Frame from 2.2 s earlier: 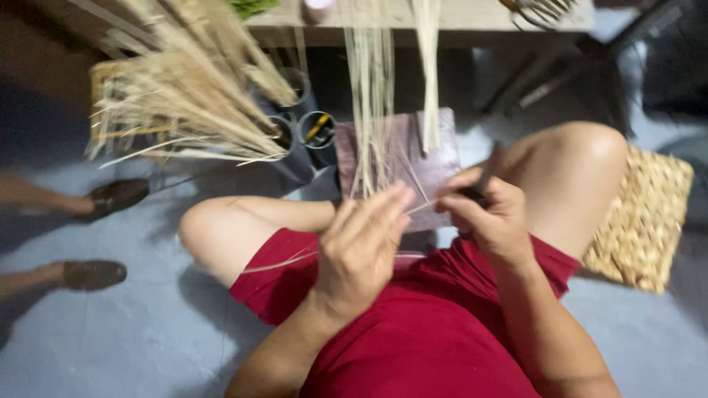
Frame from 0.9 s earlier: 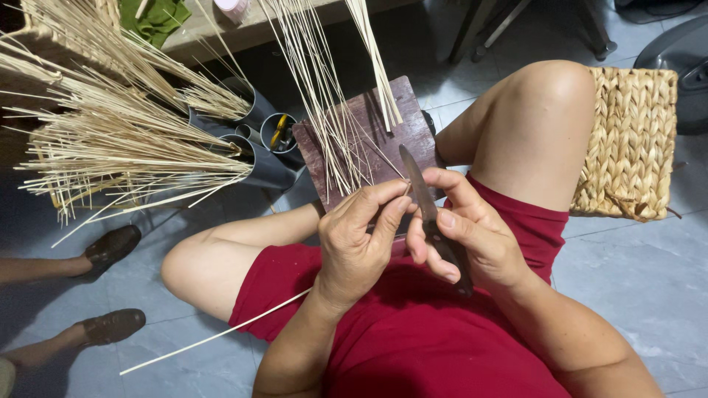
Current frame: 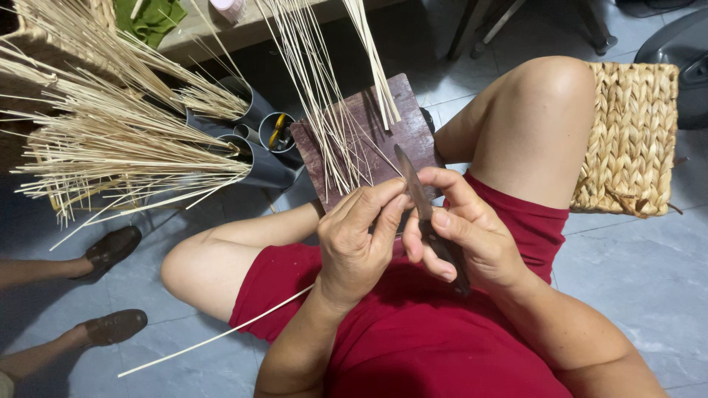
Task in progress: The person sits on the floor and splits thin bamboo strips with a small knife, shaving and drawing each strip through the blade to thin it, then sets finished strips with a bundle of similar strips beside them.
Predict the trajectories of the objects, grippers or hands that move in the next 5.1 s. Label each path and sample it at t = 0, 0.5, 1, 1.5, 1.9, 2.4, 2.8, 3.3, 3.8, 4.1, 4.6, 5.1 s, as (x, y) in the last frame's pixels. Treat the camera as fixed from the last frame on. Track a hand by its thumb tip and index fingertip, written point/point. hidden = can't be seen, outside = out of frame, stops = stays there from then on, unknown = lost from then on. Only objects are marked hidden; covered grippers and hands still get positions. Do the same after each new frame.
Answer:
small dark-handled knife: (428, 219) (425, 216) (425, 213) (426, 215) (421, 214) (390, 231) (420, 205) (395, 222) (409, 210) (386, 229) (411, 200) (394, 177)
thin bamboo strip: (304, 291) (310, 279) (305, 282) (304, 281) (362, 213) (360, 209) (428, 135) (384, 164) (397, 123) (348, 89) (292, 100) (348, 113)
left hand: (404, 196)/(401, 182) (401, 194)/(397, 180) (397, 196)/(396, 185) (392, 195)/(393, 183) (400, 182)/(393, 147) (436, 76)/(423, 70) (416, 149)/(412, 141) (405, 83)/(401, 58) (395, 132)/(392, 136) (366, 55)/(372, 67) (252, 23)/(265, 26) (338, 72)/(347, 66)
right hand: (441, 212)/(416, 177) (439, 211)/(415, 174) (441, 204)/(418, 169) (438, 199)/(417, 170) (430, 194)/(408, 169) (383, 208)/(362, 187) (419, 179)/(399, 161) (385, 202)/(370, 191) (398, 186)/(384, 175) (367, 212)/(357, 203) (388, 172)/(377, 167) (371, 177)/(364, 169)

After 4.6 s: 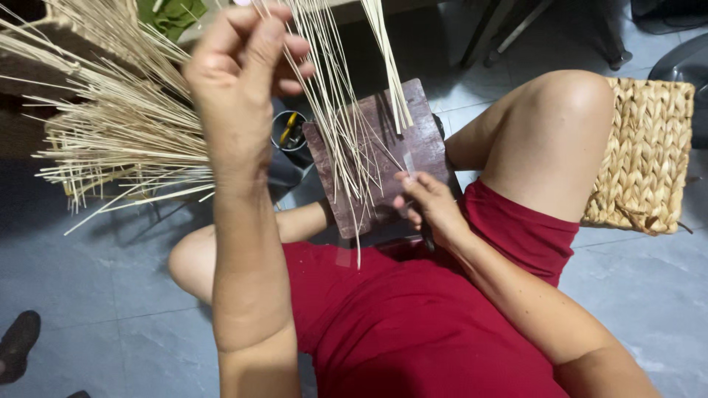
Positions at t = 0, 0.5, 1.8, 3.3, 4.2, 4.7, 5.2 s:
small dark-handled knife: (418, 205) (403, 181) (368, 139) (499, 99) (506, 124) (482, 138) (451, 167)
thin bamboo strip: (310, 99) (361, 115) hidden hidden hidden hidden hidden
bundle of thin split bamboo strips: (332, 88) (332, 88) (315, 38) (319, 52) (300, 47) (322, 81) (322, 81)
wide flat bamboo strip: hidden hidden hidden (449, 14) (467, 6) outside (251, 231)
left hand: (275, 22)/(288, 25) (354, 74)/(362, 69) (350, 99)/(354, 97) unknown
right hand: (397, 175)/(386, 170) (380, 180)/(373, 172) (350, 135)/(346, 108) (467, 97)/(473, 65) (477, 126)/(473, 110) (455, 143)/(449, 130) (431, 181)/(427, 175)

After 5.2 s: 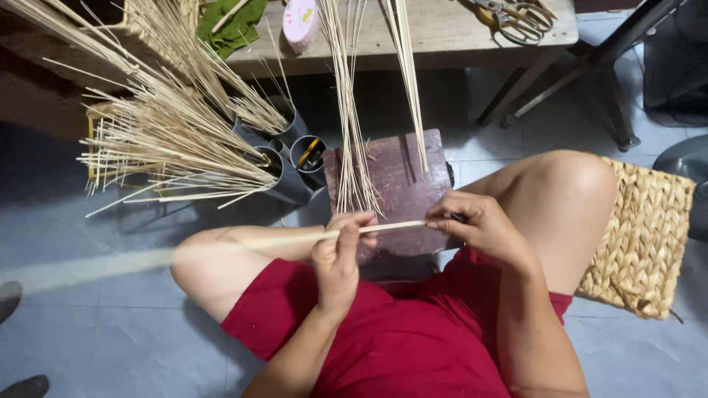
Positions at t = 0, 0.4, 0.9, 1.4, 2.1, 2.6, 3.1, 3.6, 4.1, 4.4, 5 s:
small dark-handled knife: (456, 217) (440, 229) (444, 245) (424, 299) (421, 309) (424, 308) (424, 309) (425, 308) (424, 305) (423, 303) (436, 303)
wide flat bamboo strip: (254, 243) (245, 316) (262, 301) (262, 287) (263, 290) (266, 290) (267, 290) (269, 293) (268, 296) (269, 300) (270, 307)
left hand: (357, 225)/(373, 217) (380, 267)/(382, 245) (357, 246)/(360, 236) (378, 267)/(378, 257) (379, 275)/(375, 266) (383, 275)/(382, 269) (385, 279)/(384, 270) (390, 282)/(387, 271) (388, 280)/(389, 271) (387, 277)/(391, 271) (383, 288)/(387, 289)
right hand: (435, 226)/(431, 220) (417, 239)/(414, 234) (445, 244)/(417, 216) (436, 289)/(398, 252) (437, 294)/(387, 269) (439, 295)/(397, 271) (434, 299)/(403, 275) (436, 296)/(414, 274) (433, 292)/(413, 276) (429, 287)/(411, 274) (444, 289)/(420, 282)

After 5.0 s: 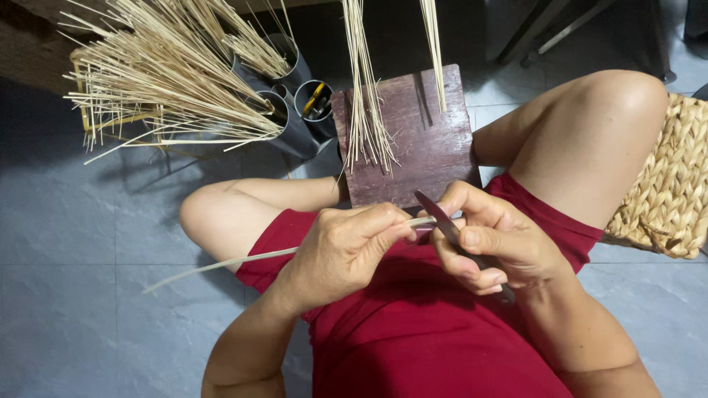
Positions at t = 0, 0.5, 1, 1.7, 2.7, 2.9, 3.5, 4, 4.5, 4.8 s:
small dark-handled knife: (459, 243) (443, 233) (469, 219) (438, 225) hidden hidden (515, 206) (495, 257) (450, 241) (438, 246)
wide flat bamboo strip: (288, 251) (290, 253) (282, 244) (320, 230) (310, 260) (302, 269) (377, 254) (381, 219) (384, 215) (393, 213)
left hand: (404, 229)/(408, 230) (404, 223)/(403, 226) (378, 215)/(375, 224) (386, 218)/(392, 215) (378, 350)/(403, 350) (365, 377)/(398, 345) (373, 261)/(372, 246) (376, 224)/(374, 217) (377, 219)/(378, 212) (385, 218)/(384, 213)
right hand: (469, 229)/(442, 223) (457, 215)/(439, 208) (480, 199)/(462, 191) (445, 210)/(430, 201) outside outside (542, 194)/(523, 191) (505, 257)/(469, 182) (455, 246)/(421, 201) (448, 248)/(415, 204)

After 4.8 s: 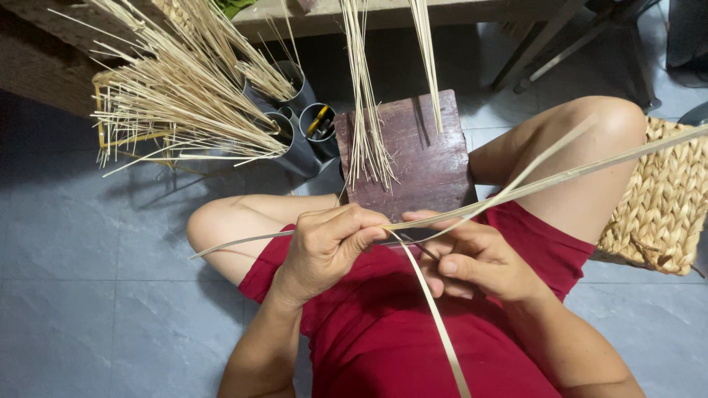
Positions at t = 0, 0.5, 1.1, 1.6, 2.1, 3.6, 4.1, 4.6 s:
small dark-handled knife: (436, 259) (473, 204) (418, 203) (450, 170) (423, 191) (422, 176) (408, 186) (401, 191)
wide flat bamboo strip: (393, 227) (396, 196) (400, 177) (388, 159) (398, 154) (388, 162) (392, 165) (386, 168)
left hand: (385, 231)/(384, 225) (355, 204)/(358, 201) (381, 182)/(382, 180) (372, 162)/(377, 162) (386, 158)/(393, 159) (385, 159)/(392, 156) (377, 165)/(383, 163) (381, 165)/(386, 166)
right hand: (445, 261)/(414, 218) (480, 192)/(450, 169) (419, 196)/(400, 169) (448, 149)/(429, 132) (413, 173)/(397, 149) (404, 156)/(388, 140) (391, 168)/(374, 157) (381, 173)/(363, 159)

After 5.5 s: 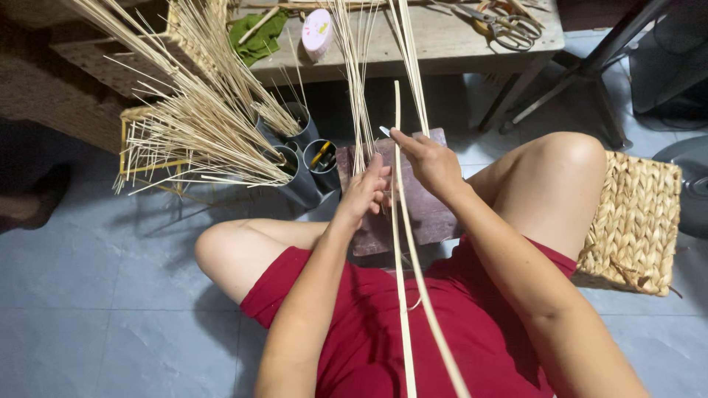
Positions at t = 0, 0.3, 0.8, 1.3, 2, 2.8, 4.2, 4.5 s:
small dark-handled knife: (400, 144) (401, 149) (422, 121) (498, 84) (414, 176) (429, 152) hidden hidden
wide flat bamboo strip: (402, 210) (384, 233) (363, 232) (310, 235) (401, 170) (413, 153) (388, 151) (394, 153)
left hand: (381, 153)/(398, 168) (397, 165)/(408, 175) (390, 176)/(397, 190) (335, 178)/(344, 184) (389, 90)/(394, 92) (409, 163)/(414, 162) (389, 155)/(390, 151) (393, 165)/(394, 163)
right hand: (392, 142)/(378, 115) (392, 146)/(385, 98) (408, 111)/(424, 54) (479, 57)/(478, 44) (382, 137)/(383, 149) (405, 121)/(403, 129) (398, 187)/(394, 179) (411, 179)/(408, 184)

